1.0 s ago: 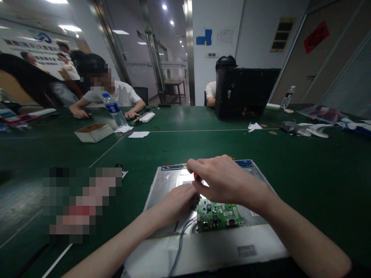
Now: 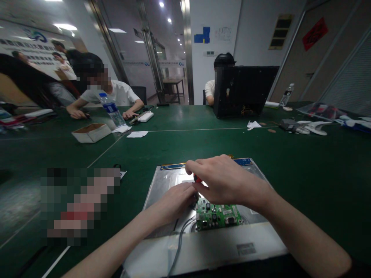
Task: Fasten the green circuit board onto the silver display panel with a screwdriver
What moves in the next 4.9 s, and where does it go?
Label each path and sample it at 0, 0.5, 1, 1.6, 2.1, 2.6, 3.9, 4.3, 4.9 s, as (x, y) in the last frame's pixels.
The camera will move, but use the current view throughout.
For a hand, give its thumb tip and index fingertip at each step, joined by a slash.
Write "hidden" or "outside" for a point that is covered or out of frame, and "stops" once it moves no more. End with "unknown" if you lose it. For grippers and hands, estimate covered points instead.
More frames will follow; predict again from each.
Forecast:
red-handled screwdriver: (197, 180) (197, 178) (198, 177) (199, 177) (200, 173) (200, 174) (199, 176) (201, 173) (206, 168)
right hand: (197, 182)/(192, 177) (190, 184)/(193, 176) (192, 182)/(193, 174) (196, 181)/(195, 175) (196, 177)/(198, 172) (195, 180)/(197, 174) (194, 179)/(195, 174) (196, 177)/(197, 172) (199, 172)/(202, 167)

